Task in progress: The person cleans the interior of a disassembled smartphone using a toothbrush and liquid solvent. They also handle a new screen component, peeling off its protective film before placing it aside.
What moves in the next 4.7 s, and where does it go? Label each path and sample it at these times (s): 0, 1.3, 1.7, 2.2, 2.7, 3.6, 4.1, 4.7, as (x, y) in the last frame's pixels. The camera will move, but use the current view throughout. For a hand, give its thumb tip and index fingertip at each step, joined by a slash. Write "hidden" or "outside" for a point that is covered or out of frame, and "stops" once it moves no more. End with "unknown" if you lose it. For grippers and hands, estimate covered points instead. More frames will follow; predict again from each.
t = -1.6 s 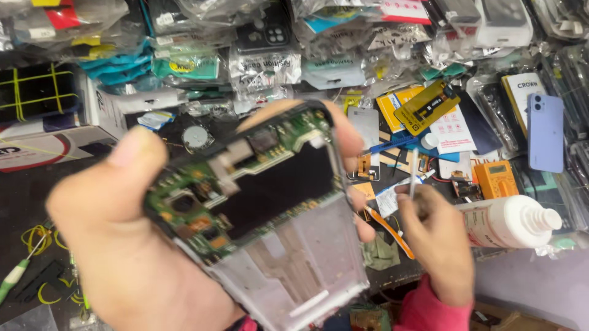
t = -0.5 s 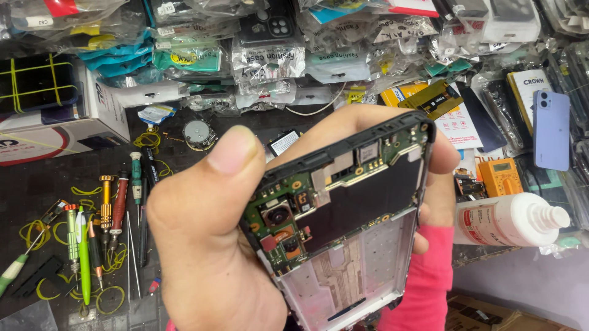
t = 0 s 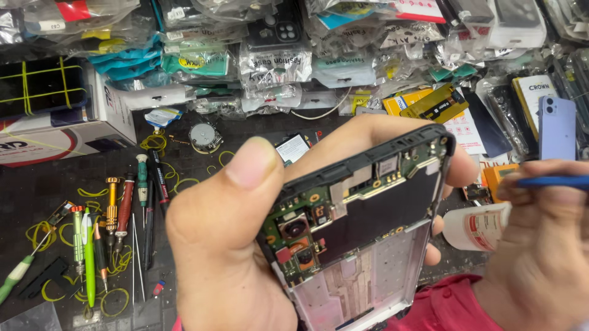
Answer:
disassembled smartphone frame with green circuit board: (357, 241) (329, 195) (305, 185) (311, 185) (333, 204) (380, 236) (370, 230) (364, 230)
blue-handled scraper tool: (554, 182) (412, 112) (428, 94) (488, 72) (528, 153) (482, 247) (463, 284) (478, 292)
left hand: (258, 129)/(419, 143) (243, 78)/(380, 95) (205, 66)/(366, 88) (207, 64)/(362, 78) (257, 83)/(389, 103) (321, 128)/(449, 164) (307, 132)/(427, 155) (304, 127)/(426, 156)
right hand: (549, 196)/(536, 187) (400, 132)/(385, 131) (422, 105)/(428, 90) (474, 80)/(521, 60) (529, 163)/(536, 143) (444, 215)/(457, 214) (431, 233)/(424, 227) (446, 233)/(421, 225)

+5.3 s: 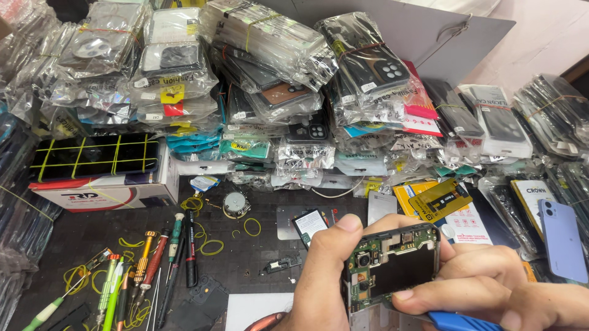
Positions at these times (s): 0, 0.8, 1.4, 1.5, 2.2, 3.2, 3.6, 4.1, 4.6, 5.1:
right hand: (445, 307)/(423, 303) (448, 306)/(422, 302) (445, 317)/(418, 304) (425, 310)/(409, 297) (429, 306)/(419, 304) (447, 309)/(424, 301) (440, 305)/(426, 306) (445, 320)/(425, 306) (427, 313)/(419, 300) (432, 319)/(419, 302)

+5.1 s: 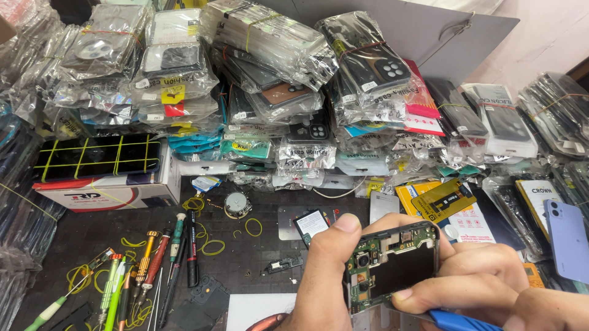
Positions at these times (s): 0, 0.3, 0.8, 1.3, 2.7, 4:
disassembled smartphone frame with green circuit board: (390, 294) (387, 292) (387, 291) (389, 289) (312, 263) (373, 288)
blue-handled scraper tool: (462, 322) (458, 321) (462, 320) (461, 319) (335, 239) hidden
left hand: (346, 215)/(434, 243) (342, 213)/(429, 238) (341, 213)/(426, 234) (343, 211)/(426, 237) (280, 171)/(371, 183) (343, 199)/(419, 232)
right hand: (434, 320)/(421, 303) (421, 309)/(408, 296) (500, 309)/(421, 295) (419, 303)/(403, 289) outside outside/(560, 325)

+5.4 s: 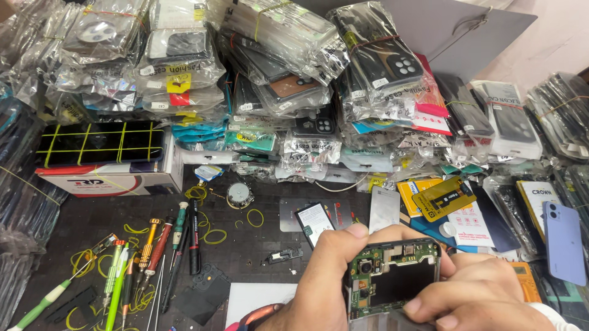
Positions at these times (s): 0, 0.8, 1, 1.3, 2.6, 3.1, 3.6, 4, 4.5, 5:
blue-handled scraper tool: hidden hidden (456, 328) (474, 327) (476, 325) (498, 315) (501, 319) (492, 319) (502, 320) (486, 321)
left hand: (358, 224)/(436, 260) (359, 226)/(433, 257) (359, 222)/(434, 257) (353, 219)/(427, 250) (354, 218)/(423, 245) (355, 221)/(426, 248) (355, 221)/(431, 248) (350, 220)/(424, 247) (366, 224)/(429, 250) (354, 218)/(428, 243)
right hand: (452, 315)/(456, 313) (435, 306)/(448, 308) (421, 325)/(444, 305) (407, 318)/(437, 304) (407, 313)/(443, 303) (397, 303)/(426, 289) (400, 306)/(437, 294) (399, 304)/(433, 297) (407, 310)/(443, 297) (400, 306)/(436, 300)

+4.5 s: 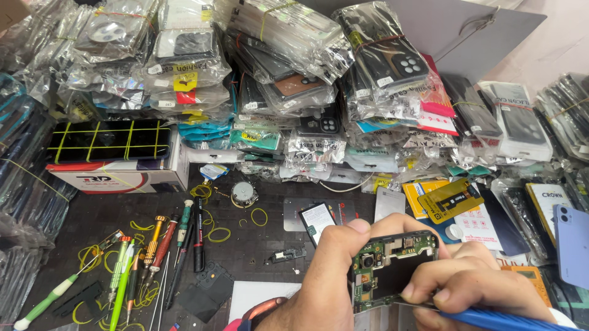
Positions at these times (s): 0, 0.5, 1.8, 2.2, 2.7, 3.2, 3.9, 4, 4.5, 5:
blue-handled scraper tool: (506, 321) (490, 322) hidden hidden hidden hidden hidden hidden hidden hidden
left hand: (369, 223)/(432, 249) (357, 216)/(431, 243) (359, 221)/(439, 253) (364, 230)/(431, 258) (362, 228)/(436, 256) (364, 228)/(435, 259) (363, 228)/(440, 255) (361, 228)/(440, 251) (362, 226)/(437, 256) (356, 217)/(441, 246)
right hand: (410, 310)/(446, 297) (402, 306)/(439, 300) (418, 294)/(425, 309) (431, 328)/(426, 310) outside/(468, 326) (444, 323)/(464, 326) (418, 322)/(423, 312) (420, 326)/(423, 318) (444, 327)/(468, 329) (509, 316)/(527, 316)

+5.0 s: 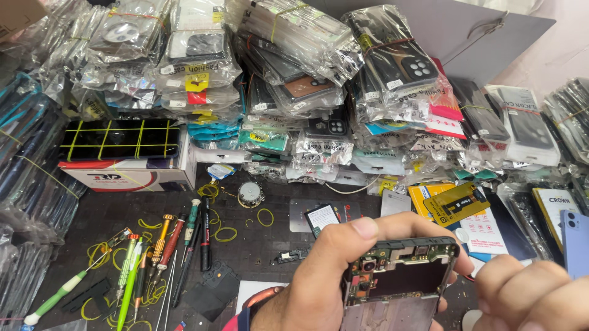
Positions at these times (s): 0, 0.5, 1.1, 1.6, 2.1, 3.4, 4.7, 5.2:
disassembled smartphone frame with green circuit board: (394, 299) (374, 285) (259, 294) (283, 296) (335, 295) (306, 315) (306, 323) outside
blue-handled scraper tool: hidden hidden (492, 287) (377, 311) (382, 304) stops
yellow screen component package: (456, 203) (456, 203) (456, 203) (456, 203) (456, 203) (456, 203) (456, 200) (398, 254)
left hand: (364, 219)/(450, 250) (333, 202)/(422, 207) (238, 318)/(242, 207) (251, 304)/(260, 203) (304, 281)/(310, 188) outside/(244, 299) outside/(259, 306) outside/(296, 282)
right hand: (518, 322)/(536, 323) outside/(569, 316) (450, 313)/(445, 287) outside/(378, 330) (365, 328)/(382, 322) (422, 266)/(447, 268) (479, 195)/(491, 193) (431, 274)/(436, 260)

